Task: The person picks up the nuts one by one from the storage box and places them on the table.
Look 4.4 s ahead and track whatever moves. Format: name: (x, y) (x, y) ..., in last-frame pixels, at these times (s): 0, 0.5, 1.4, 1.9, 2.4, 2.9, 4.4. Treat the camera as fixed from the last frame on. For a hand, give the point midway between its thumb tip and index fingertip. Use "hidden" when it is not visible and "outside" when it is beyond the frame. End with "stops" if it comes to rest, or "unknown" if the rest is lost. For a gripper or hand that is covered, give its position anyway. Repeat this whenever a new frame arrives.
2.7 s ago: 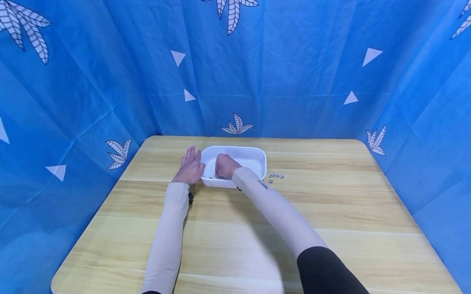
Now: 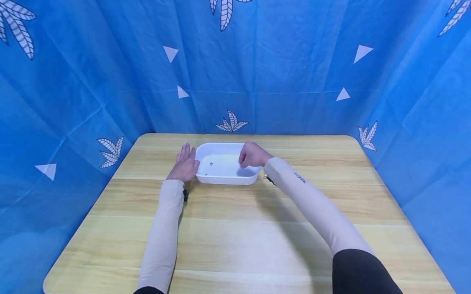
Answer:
small metal hex nut: (241, 167) (249, 166) (266, 165) (271, 172) (269, 175) stops
right hand: (237, 167) (245, 164) (262, 165) (268, 174) (267, 177) (266, 177) (250, 158)

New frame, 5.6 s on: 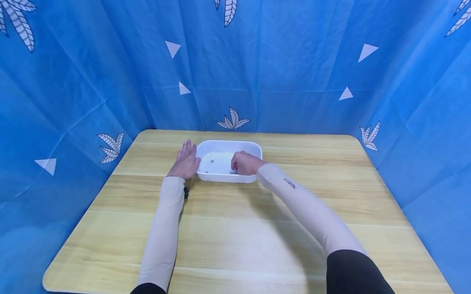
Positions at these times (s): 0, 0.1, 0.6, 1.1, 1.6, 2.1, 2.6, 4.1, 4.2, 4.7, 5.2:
right hand: (231, 172) (230, 172) (225, 172) (216, 172) (207, 173) (201, 176) (207, 170) (211, 167) (211, 168) (219, 168) (226, 170)

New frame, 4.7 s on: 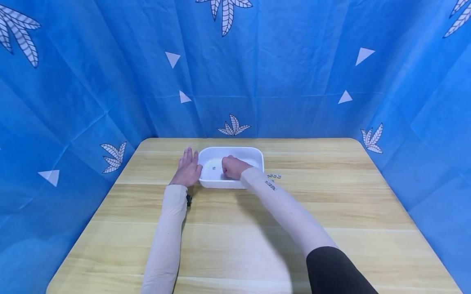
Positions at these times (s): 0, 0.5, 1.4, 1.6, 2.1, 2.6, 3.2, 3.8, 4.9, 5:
small metal hex nut: hidden hidden (240, 170) (242, 169) (245, 170) (253, 167) (267, 167) (279, 174) (280, 180) (279, 180)
right hand: (221, 174) (227, 176) (236, 174) (238, 174) (241, 172) (249, 169) (263, 169) (276, 178) (277, 183) (276, 184)

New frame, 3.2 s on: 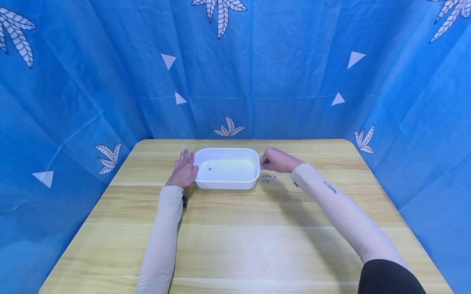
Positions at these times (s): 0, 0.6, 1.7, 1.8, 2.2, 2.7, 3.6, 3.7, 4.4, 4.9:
small metal hex nut: (262, 167) (274, 174) (275, 180) (274, 180) stops
right hand: (258, 170) (271, 178) (272, 183) (271, 184) (268, 184) (267, 183) (270, 170) (269, 166) (244, 162) (237, 175)

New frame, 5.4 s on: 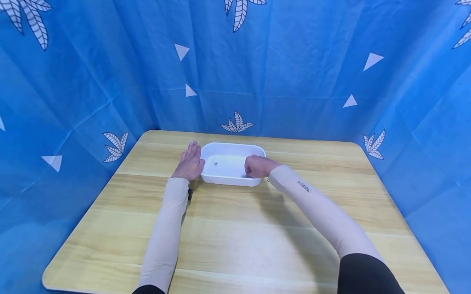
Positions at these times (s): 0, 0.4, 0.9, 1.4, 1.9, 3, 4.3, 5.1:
right hand: (245, 176) (235, 175) (224, 172) (216, 168) (213, 168) (215, 169) (218, 170) (230, 171)

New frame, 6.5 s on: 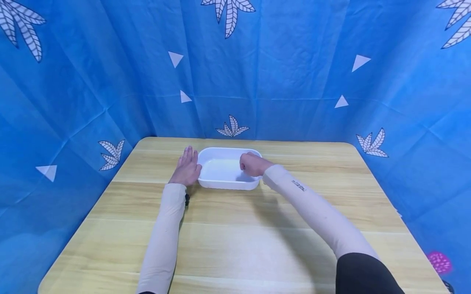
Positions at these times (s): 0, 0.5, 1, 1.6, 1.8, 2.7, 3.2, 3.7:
small metal hex nut: hidden (251, 168) (261, 166) (276, 170) (280, 173) (279, 181) (278, 182) hidden
right hand: (246, 169) (251, 170) (261, 165) (275, 170) (280, 174) (280, 185) (276, 184) unknown

